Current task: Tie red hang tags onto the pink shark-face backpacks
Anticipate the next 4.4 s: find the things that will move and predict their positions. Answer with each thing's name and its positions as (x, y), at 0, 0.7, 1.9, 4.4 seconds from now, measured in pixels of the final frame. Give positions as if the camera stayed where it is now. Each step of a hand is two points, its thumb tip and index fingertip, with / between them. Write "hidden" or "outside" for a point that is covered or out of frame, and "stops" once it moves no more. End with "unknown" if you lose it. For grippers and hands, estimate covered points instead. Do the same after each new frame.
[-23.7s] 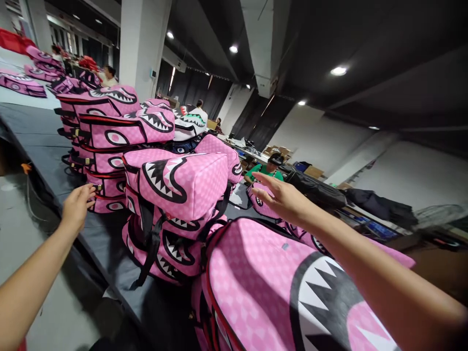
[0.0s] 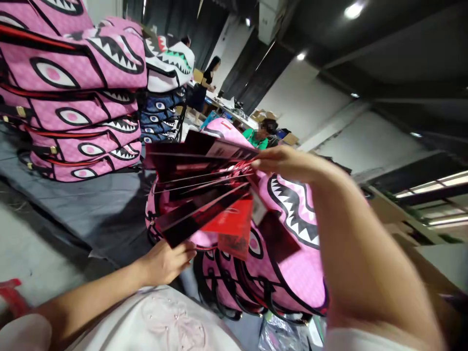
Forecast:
bunch of red hang tags: (212, 190) (208, 202) (203, 201) (213, 194)
left hand: (187, 262)/(199, 255) (212, 159)/(216, 154) (218, 173)/(215, 171) unknown
right hand: (251, 166)/(252, 171) (235, 178)/(232, 183) (227, 167)/(219, 164) (240, 175)/(242, 159)

